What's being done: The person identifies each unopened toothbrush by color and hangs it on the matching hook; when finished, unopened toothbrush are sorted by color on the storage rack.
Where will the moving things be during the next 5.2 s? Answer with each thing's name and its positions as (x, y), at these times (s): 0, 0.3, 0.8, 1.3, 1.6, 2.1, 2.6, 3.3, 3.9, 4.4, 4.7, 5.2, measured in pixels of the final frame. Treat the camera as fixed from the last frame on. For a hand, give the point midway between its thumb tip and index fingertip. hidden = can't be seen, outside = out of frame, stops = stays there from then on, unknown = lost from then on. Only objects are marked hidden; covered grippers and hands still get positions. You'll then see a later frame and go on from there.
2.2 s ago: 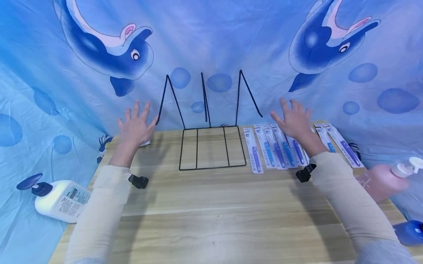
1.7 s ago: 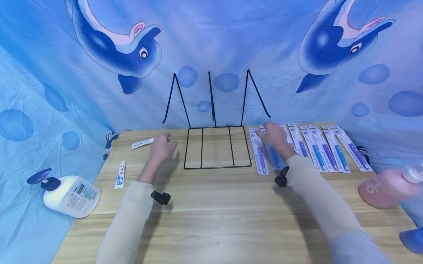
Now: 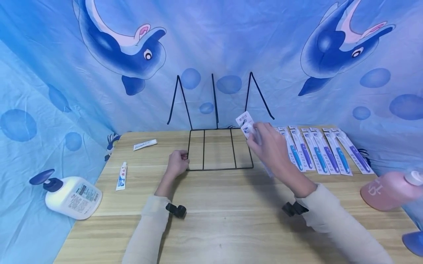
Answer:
purple toothbrush pack: (256, 144) (246, 142) (231, 142) (222, 126) (216, 114) (214, 102) stops
blue toothbrush pack: (272, 148) (272, 148) (272, 148) (272, 148) (272, 148) (272, 148) (272, 148) (272, 148) (271, 150) (271, 142) (278, 134) (291, 124)
right hand: (248, 131) (238, 132) (224, 133) (215, 117) (212, 103) (208, 88) (209, 90) (256, 115) (269, 137) (269, 127) (272, 117) (284, 107)

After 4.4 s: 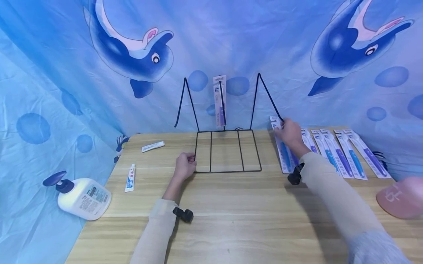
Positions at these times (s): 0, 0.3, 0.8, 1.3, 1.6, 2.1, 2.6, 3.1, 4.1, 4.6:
blue toothbrush pack: (280, 144) (288, 137) (305, 127) (311, 141) (304, 145) (284, 131) (263, 105) (258, 100) stops
right hand: (277, 129) (281, 119) (293, 109) (299, 127) (292, 132) (277, 120) (262, 97) (258, 90) (277, 115) (286, 139)

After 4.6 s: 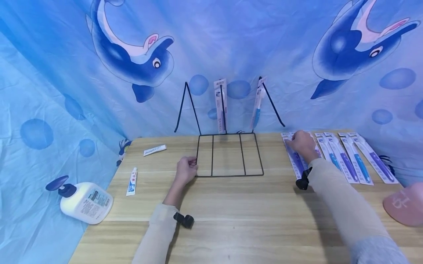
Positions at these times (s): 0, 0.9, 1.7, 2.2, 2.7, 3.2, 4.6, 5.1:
purple toothbrush pack: (295, 156) (296, 150) (304, 131) (310, 128) (277, 140) (251, 155) (224, 113) (224, 109)
right hand: (288, 142) (291, 132) (298, 108) (301, 101) (268, 119) (239, 139) (220, 102) (221, 100)

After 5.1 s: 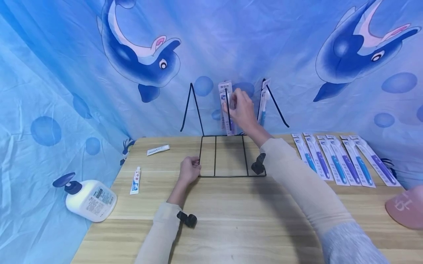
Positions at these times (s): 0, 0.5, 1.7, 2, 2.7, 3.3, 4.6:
blue toothbrush pack: (306, 155) (306, 155) (307, 159) (307, 159) (308, 141) (315, 133) (284, 136)
right hand: (225, 101) (233, 109) (303, 145) (302, 147) (305, 124) (314, 119) (284, 131)

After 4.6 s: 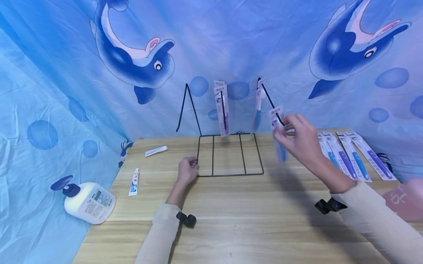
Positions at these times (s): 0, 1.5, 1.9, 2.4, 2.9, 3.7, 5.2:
blue toothbrush pack: (280, 134) (258, 107) stops
purple toothbrush pack: (320, 160) (320, 160) (320, 160) (314, 153) (312, 152) (316, 139) (258, 143)
right hand: (280, 129) (263, 104) (293, 117) (308, 139) (310, 140) (312, 122) (249, 130)

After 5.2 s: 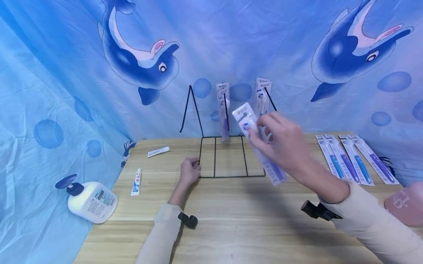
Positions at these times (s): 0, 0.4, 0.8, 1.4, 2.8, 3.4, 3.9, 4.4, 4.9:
purple toothbrush pack: (260, 144) (245, 153) (239, 146) (223, 118) (225, 113) stops
blue toothbrush pack: (332, 158) (332, 158) (332, 158) (332, 158) (332, 158) (332, 158) (330, 153) (333, 144) (329, 131)
right hand: (252, 132) (237, 143) (231, 138) (222, 111) (280, 128) (330, 139) (327, 146) (328, 130) (321, 118)

